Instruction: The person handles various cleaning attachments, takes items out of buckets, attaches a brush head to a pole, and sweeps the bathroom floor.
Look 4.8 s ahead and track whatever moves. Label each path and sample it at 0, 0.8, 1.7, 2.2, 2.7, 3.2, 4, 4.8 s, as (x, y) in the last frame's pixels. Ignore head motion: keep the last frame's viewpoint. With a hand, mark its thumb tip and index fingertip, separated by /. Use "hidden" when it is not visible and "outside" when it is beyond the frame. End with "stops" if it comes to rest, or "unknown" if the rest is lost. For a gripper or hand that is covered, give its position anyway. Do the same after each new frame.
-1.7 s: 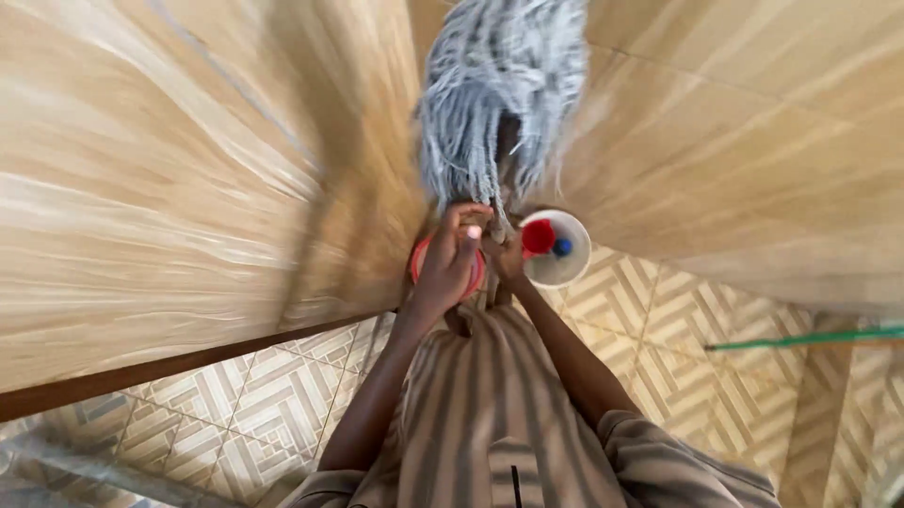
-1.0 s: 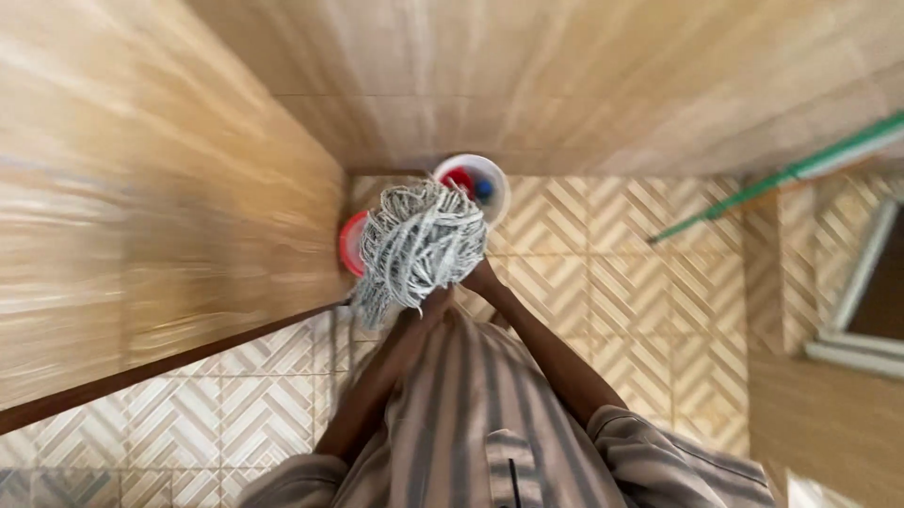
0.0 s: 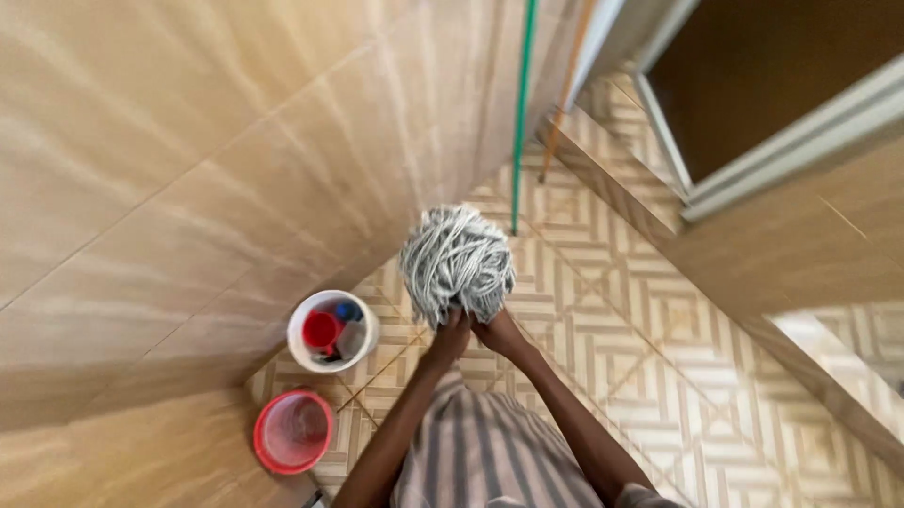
grey string mop: (458, 264) (476, 102) (468, 8) (457, 2) (454, 7) (446, 9) (437, 20) (442, 41)
left hand: (469, 309)/(468, 299) (485, 121)/(473, 113) (476, 32)/(445, 8) (453, 22)/outside (453, 25)/(428, 0) (443, 21)/(420, 9) (456, 59)/(464, 54) (453, 31)/(437, 14)
right hand: (471, 320)/(467, 302) (479, 176)/(475, 173) (475, 41)/(462, 14) (463, 23)/outside (460, 34)/outside (457, 33)/outside (468, 27)/(472, 5) (475, 36)/(468, 1)

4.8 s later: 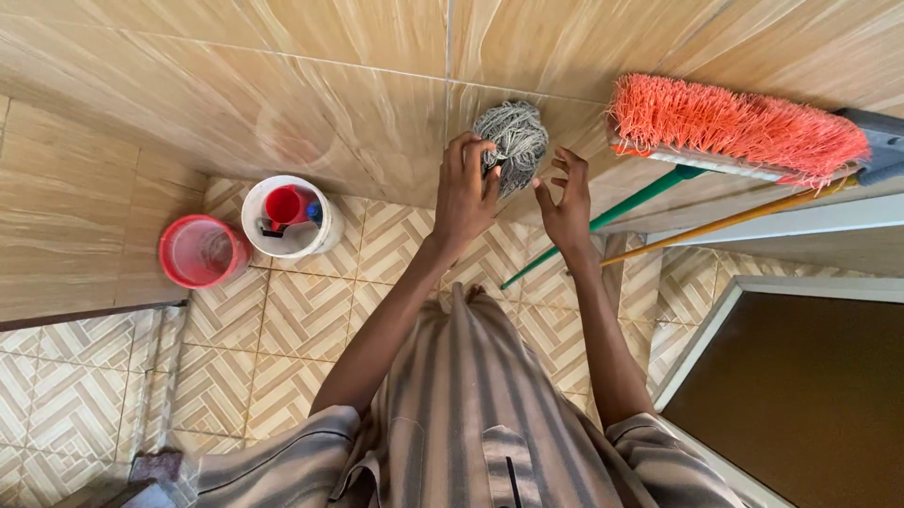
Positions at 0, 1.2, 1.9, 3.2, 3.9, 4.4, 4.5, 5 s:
grey string mop: (511, 148) (384, 226) stops
red plastic jug: (284, 205) (284, 205) (284, 205) (284, 205) (284, 205) (294, 208) (293, 205) (217, 212)
left hand: (496, 171)/(490, 145) outside (33, 264)/outside (14, 240)/(18, 228) (252, 247)/(252, 242) (227, 251)/(230, 248) (231, 246)/(232, 244) (210, 226)/(208, 223)
right hand: (535, 181)/(561, 147) (51, 328)/(44, 362) outside (18, 255)/(2, 237) (284, 238)/(285, 223) (292, 229)/(293, 231) (290, 228)/(291, 229) (209, 241)/(203, 232)

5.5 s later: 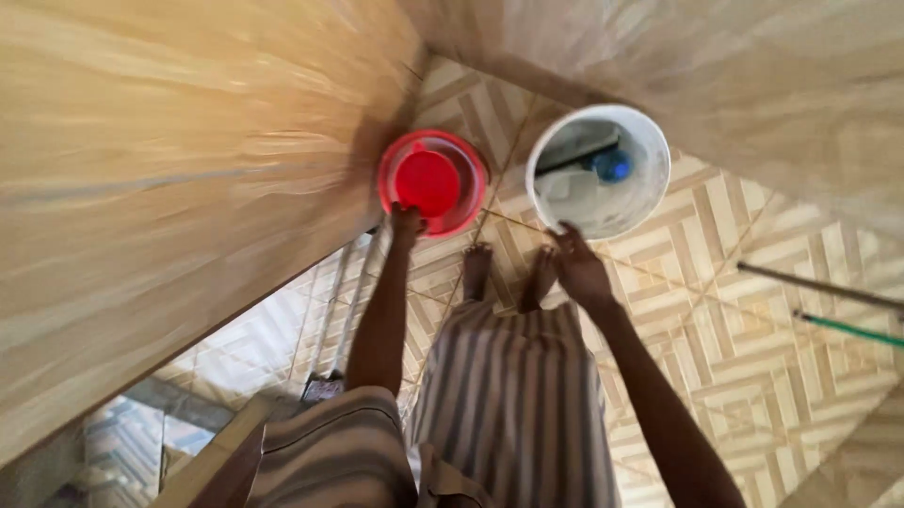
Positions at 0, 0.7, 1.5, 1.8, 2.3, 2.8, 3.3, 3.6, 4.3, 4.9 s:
bottle with blue cap: (612, 165) (612, 165) (612, 165) (612, 165) (612, 165) (610, 163) (609, 166) (608, 162) (547, 202) (433, 190)
black scrub brush: (575, 155) (575, 155) (593, 158) (488, 198) (445, 209) (456, 207) (465, 205) stops
left hand: (417, 205)/(408, 200) (425, 195)/(423, 194) (548, 194)/(555, 155) (478, 214)/(476, 195) (437, 219)/(428, 213) (470, 207)/(460, 196) (497, 224)/(494, 211) (530, 228)/(531, 219) (539, 225)/(531, 175) (434, 201)/(420, 178)
right hand: (556, 256)/(552, 232) (624, 143)/(643, 130) (590, 189)/(590, 178) (529, 217)/(531, 187) (612, 203)/(625, 181) (618, 176)/(632, 162) (627, 179)/(629, 168) (615, 168)/(627, 158) (530, 220)/(538, 201) (431, 212)/(426, 190)

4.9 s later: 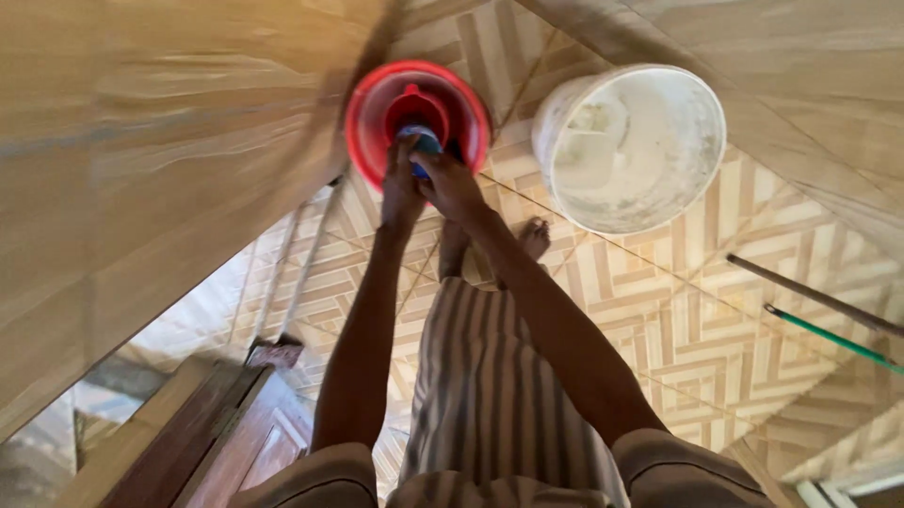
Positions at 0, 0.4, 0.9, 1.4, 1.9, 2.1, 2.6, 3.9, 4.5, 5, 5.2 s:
bottle with blue cap: (420, 148) (425, 127) (416, 133) stops
translucent plastic container: (586, 155) (586, 155) (595, 158) (589, 178) (385, 202) (379, 190) (397, 199) (395, 213) stops
left hand: (426, 171)/(411, 139) (415, 150)/(422, 126) (474, 171)/(460, 152) (563, 211)/(525, 176) (351, 226)/(336, 206) (348, 215)/(334, 195) (390, 240)/(357, 222) unknown
right hand: (422, 186)/(417, 157) (590, 173)/(592, 158) (612, 148)/(633, 137) (620, 237)/(655, 220) (426, 243)/(441, 222) (417, 223)/(420, 204) (431, 234)/(444, 197) unknown

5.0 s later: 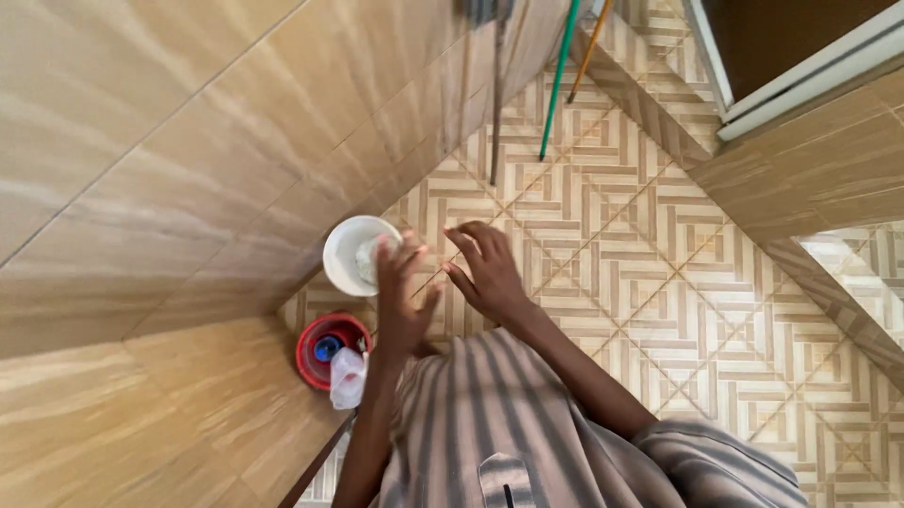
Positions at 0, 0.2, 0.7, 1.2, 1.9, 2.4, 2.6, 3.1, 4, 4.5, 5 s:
orange broom with green handle: (562, 56) (562, 56) (562, 56) (562, 56) outside outside (754, 4) (715, 122) (739, 53) (657, 140) (739, 130)
left hand: (446, 285)/(426, 251) (451, 250)/(446, 254) (600, 191)/(570, 163) (621, 36)/(611, 52) outside outside outside (787, 94)/(756, 98) (706, 57)/(686, 61) (743, 72)/(738, 97) (753, 141)/(758, 148)
right hand: (447, 268)/(453, 234) (523, 235)/(537, 240) (633, 173)/(652, 155) (630, 3)/(631, 18) outside (706, 26)/outside (721, 43)/(721, 37) (717, 101)/(718, 87) (797, 6)/(786, 0) (744, 67)/(707, 66) (770, 43)/(734, 29)

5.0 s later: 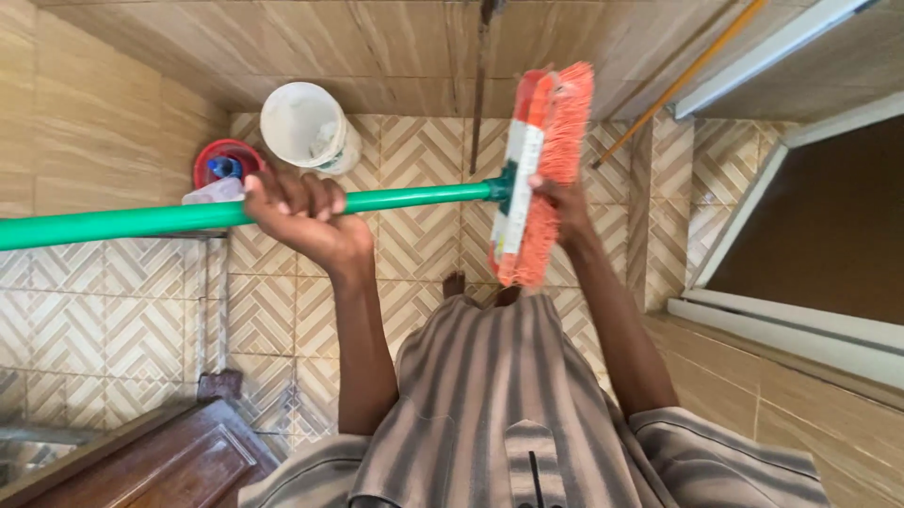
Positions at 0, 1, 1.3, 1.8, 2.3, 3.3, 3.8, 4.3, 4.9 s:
orange broom with green handle: (360, 202) (459, 218) (469, 207) (413, 155) (377, 148) (427, 124) (392, 139) (377, 156) (489, 170)
left hand: (248, 182)/(282, 203) (470, 242)/(448, 238) (483, 224)/(461, 228) (511, 159)/(464, 183) (484, 188)/(451, 169) (492, 200)/(471, 183) (274, 101)/(310, 93) (459, 185)/(455, 181) (484, 225)/(482, 223)
right hand: (533, 184)/(535, 150) (573, 198)/(583, 161) (576, 183)/(590, 142) (612, 175)/(609, 142) (575, 186)/(575, 165) (640, 192)/(617, 166) (600, 206)/(608, 174) (425, 196)/(436, 138) (448, 165)/(476, 193)

